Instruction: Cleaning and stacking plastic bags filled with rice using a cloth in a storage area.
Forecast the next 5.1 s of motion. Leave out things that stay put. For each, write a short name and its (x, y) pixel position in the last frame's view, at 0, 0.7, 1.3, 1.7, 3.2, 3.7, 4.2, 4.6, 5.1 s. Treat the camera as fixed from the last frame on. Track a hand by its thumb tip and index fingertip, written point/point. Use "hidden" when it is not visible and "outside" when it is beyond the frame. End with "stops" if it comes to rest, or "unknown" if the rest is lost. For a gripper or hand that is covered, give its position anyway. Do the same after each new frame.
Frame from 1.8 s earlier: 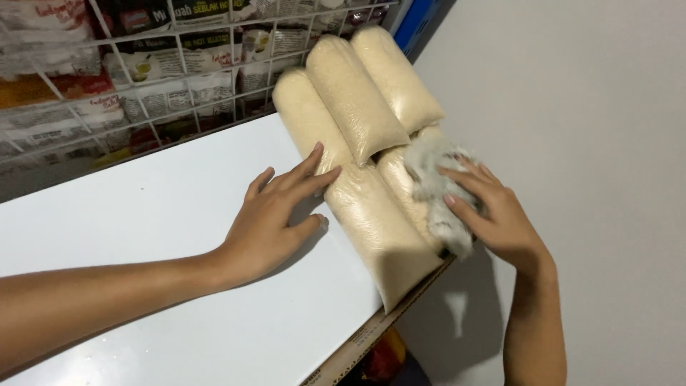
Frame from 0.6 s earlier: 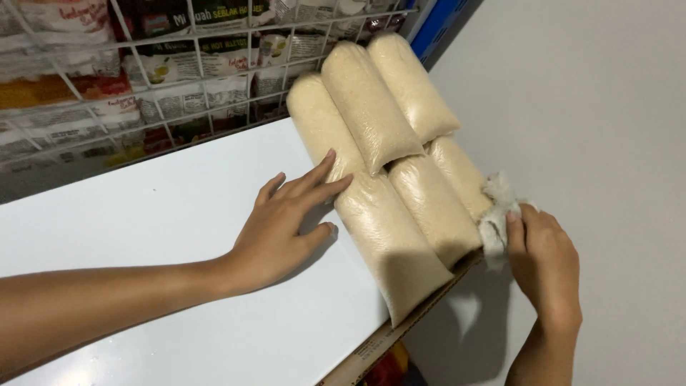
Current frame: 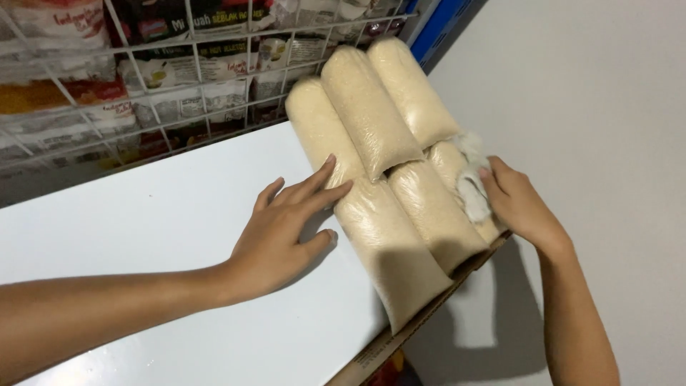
pale grey frayed cloth: (472, 180) (463, 134) (414, 58) (246, 275) stops
left hand: (328, 235)/(350, 185) (327, 240)/(350, 189) (312, 235)/(340, 210) outside unknown
right hand: (481, 169)/(485, 186) (462, 119)/(446, 107) (424, 50)/(423, 27) (337, 341)/(297, 291) outside outside outside outside outside

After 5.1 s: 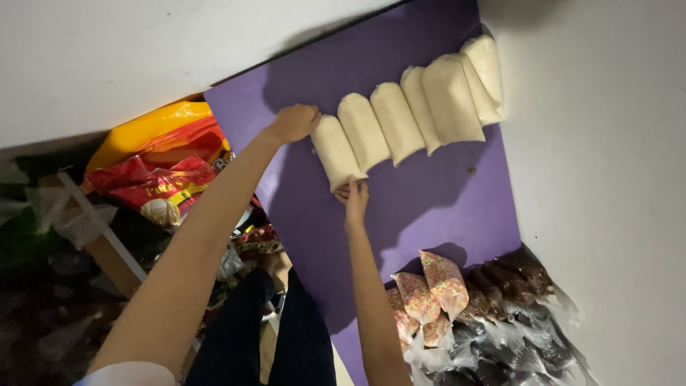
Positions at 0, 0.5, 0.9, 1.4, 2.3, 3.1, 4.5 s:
clear plastic bag of rice: (337, 152) (338, 158) (353, 182) (340, 213) outside hidden hidden
left hand: (321, 114)/(314, 121) (327, 136)/(321, 141) (351, 192)/(342, 194) (350, 256)/(345, 257) outside unknown
right hand: (352, 176)/(350, 179) (362, 176)/(353, 179) (364, 178)/(350, 174) (366, 185)/(348, 174) outside/(283, 360) unknown

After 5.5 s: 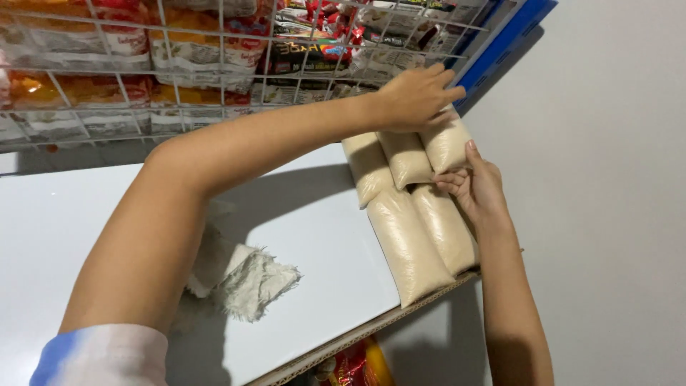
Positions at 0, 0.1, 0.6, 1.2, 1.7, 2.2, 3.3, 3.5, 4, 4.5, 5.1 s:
pale grey frayed cloth: (238, 274) (238, 274) (238, 274) (238, 274) (206, 262) (247, 275) (438, 113) (438, 137) (433, 90) (429, 91) (444, 105)
clear plastic bag of rice: (446, 139) (448, 140) (440, 141) (429, 121) stops
left hand: (457, 114)/(458, 92) (455, 126)/(458, 105) (460, 106)/(456, 102) (390, 132)/(416, 116) (288, 155)/(282, 146) (279, 179)/(277, 178) (424, 128)/(425, 93) (419, 126)/(420, 94) (409, 125)/(411, 91) stops
right hand: (468, 143)/(448, 158) (468, 140)/(455, 157) (452, 127)/(459, 106) (433, 163)/(429, 156) (257, 272)/(244, 273) (262, 306)/(241, 276) (450, 134)/(446, 112) (438, 158)/(436, 130) (434, 105)/(437, 88) (429, 104)/(435, 92) (440, 116)/(442, 107)

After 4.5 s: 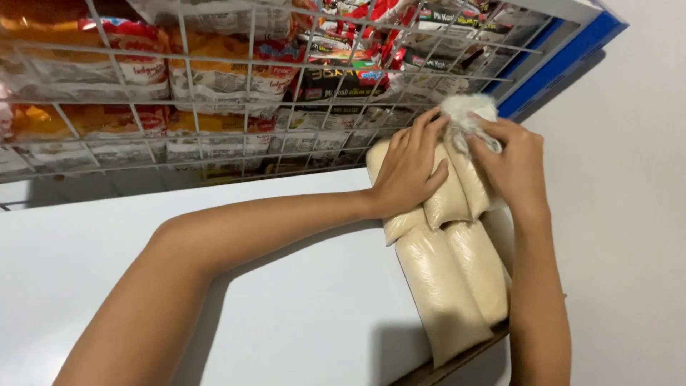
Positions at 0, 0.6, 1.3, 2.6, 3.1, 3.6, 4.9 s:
pale grey frayed cloth: (469, 120) (487, 137) (495, 159) (475, 154) (463, 112) (475, 115) (491, 184)
left hand: (444, 162)/(450, 119) (444, 161)/(451, 120) (454, 164)/(464, 137) (454, 161)/(465, 124) (476, 213)/(492, 207) (472, 212)/(491, 201) (460, 167)/(483, 138)
right hand: (468, 134)/(474, 120) (481, 150)/(483, 139) (491, 180)/(492, 161) (474, 184)/(477, 149) (474, 124)/(479, 119) (475, 110)/(495, 129) (475, 213)/(482, 178)

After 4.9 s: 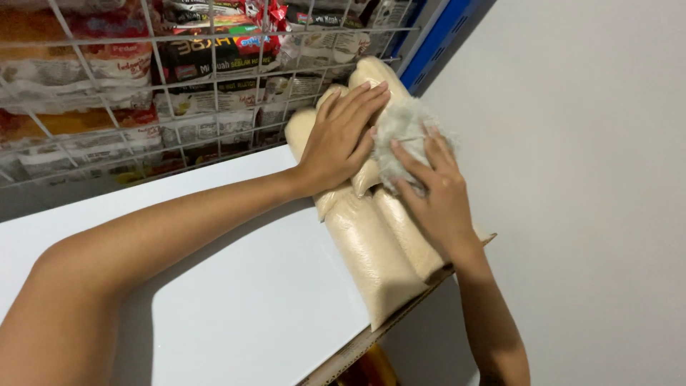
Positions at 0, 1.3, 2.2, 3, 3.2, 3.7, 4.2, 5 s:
pale grey frayed cloth: (413, 142) (409, 113) (393, 85) (376, 67) (399, 99) (381, 69) (377, 67) (415, 116)
left hand: (374, 129)/(391, 95) (352, 110)/(349, 75) (355, 110)/(351, 77) (355, 111)/(352, 78) (354, 109)/(351, 77) (353, 108)/(351, 78) (355, 108)/(356, 81) (378, 120)/(393, 92)
right hand: (395, 173)/(395, 137) (389, 131)/(415, 100) (371, 98)/(407, 82) (356, 81)/(389, 60) (377, 121)/(411, 91) (364, 88)/(390, 69) (368, 82)/(381, 54) (402, 153)/(415, 109)

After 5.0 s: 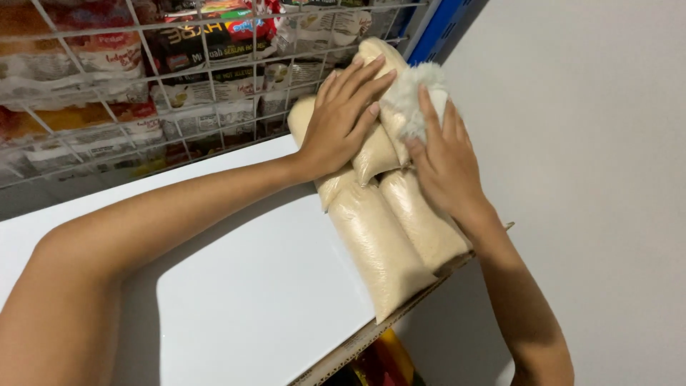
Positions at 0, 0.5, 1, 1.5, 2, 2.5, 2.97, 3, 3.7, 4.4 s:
pale grey frayed cloth: (418, 99) (431, 110) (448, 124) (425, 81) (427, 79) (384, 57) (385, 56) (382, 59) (418, 87) (389, 160)
left hand: (379, 105)/(394, 73) (417, 88)/(430, 71) (328, 173)/(346, 103) (323, 194)/(354, 109) (323, 195)/(361, 113) (324, 194)/(362, 130) (323, 197)/(362, 130) (323, 198)/(361, 130) (318, 204)/(363, 133) (297, 111)/(318, 64)
right hand: (404, 139)/(418, 91) (419, 143)/(426, 102) (453, 104)/(432, 102) (421, 79)/(409, 74) (427, 90)/(420, 78) (383, 88)/(375, 49) (374, 74)/(389, 40) (371, 82)/(381, 44) (410, 111)/(413, 72) (369, 206)/(351, 167)

